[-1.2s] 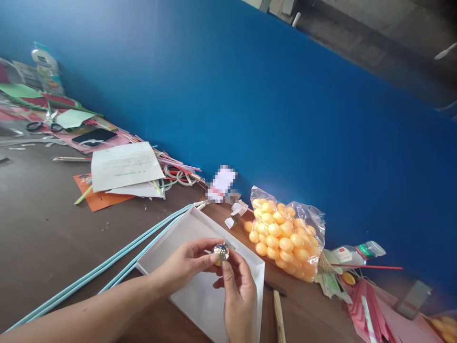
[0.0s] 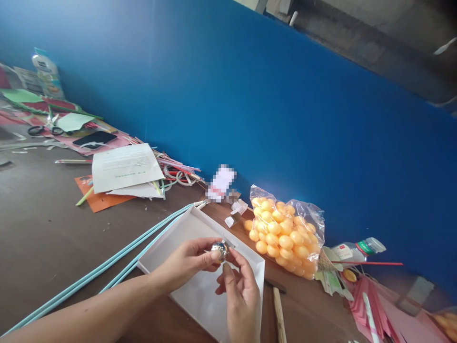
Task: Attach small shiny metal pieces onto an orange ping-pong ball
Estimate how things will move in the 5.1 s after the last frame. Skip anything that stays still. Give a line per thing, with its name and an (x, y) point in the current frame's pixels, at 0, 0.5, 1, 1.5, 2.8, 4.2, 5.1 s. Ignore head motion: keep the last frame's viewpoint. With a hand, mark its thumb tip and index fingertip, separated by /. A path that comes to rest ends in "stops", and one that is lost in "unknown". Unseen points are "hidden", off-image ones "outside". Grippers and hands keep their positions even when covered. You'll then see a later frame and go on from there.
orange ping-pong ball with metal studs: (219, 252) (222, 258) (206, 232) (206, 232) (209, 238) (210, 242) (212, 245)
left hand: (219, 252)/(226, 241) (220, 253)/(229, 244) (203, 227)/(209, 229) (203, 227)/(206, 230) (205, 228)/(210, 236) (207, 232)/(211, 240) (210, 237)/(215, 239)
right hand: (231, 264)/(232, 250) (228, 264)/(228, 253) (247, 261)/(246, 255) (232, 249)/(228, 250) (236, 249)/(233, 254) (235, 245)/(233, 252) (228, 255)/(225, 259)

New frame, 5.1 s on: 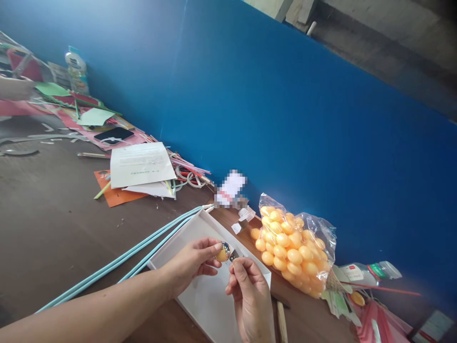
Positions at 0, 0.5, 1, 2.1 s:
left hand: (222, 244)/(225, 247) (228, 251)/(232, 246) stops

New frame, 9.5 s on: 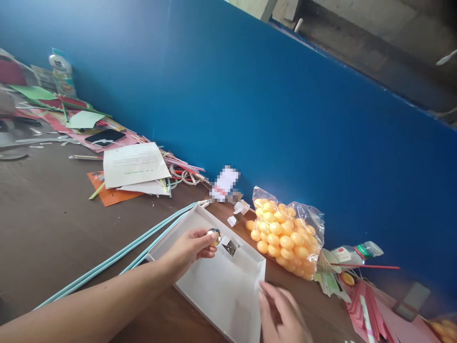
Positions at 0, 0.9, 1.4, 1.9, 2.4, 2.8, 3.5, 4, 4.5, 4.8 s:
small shiny metal piece: hidden hidden hidden hidden hidden (236, 237) (232, 246) stops
right hand: (264, 294)/(261, 285) (233, 246)/(231, 252) (231, 246)/(229, 253) (234, 246)/(230, 252) (233, 245)/(230, 250) (238, 237)/(234, 244) (236, 250)/(231, 248) (237, 249)/(233, 247) (234, 250)/(231, 245) (233, 250)/(230, 249)

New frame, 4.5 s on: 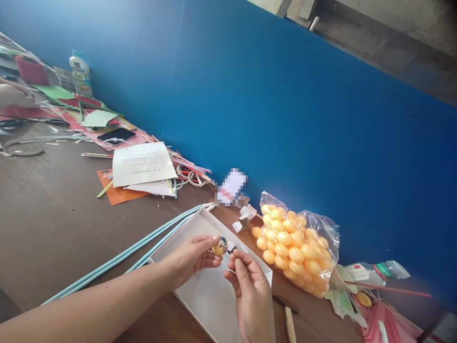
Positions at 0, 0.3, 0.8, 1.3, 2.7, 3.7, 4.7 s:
orange ping-pong ball with metal studs: (220, 246) (219, 246) (222, 249) (224, 250) (225, 250) stops
left hand: (220, 235)/(226, 247) (218, 235)/(225, 247) (222, 238)/(228, 248) (223, 244)/(229, 247) (225, 244)/(231, 247) (225, 248)/(231, 247) (227, 251)/(234, 250)
right hand: (240, 261)/(236, 254) (238, 261)/(235, 259) (232, 261)/(229, 261) (233, 261)/(233, 262) (233, 261)/(233, 261) (233, 263)/(232, 263) (232, 260)/(232, 266)

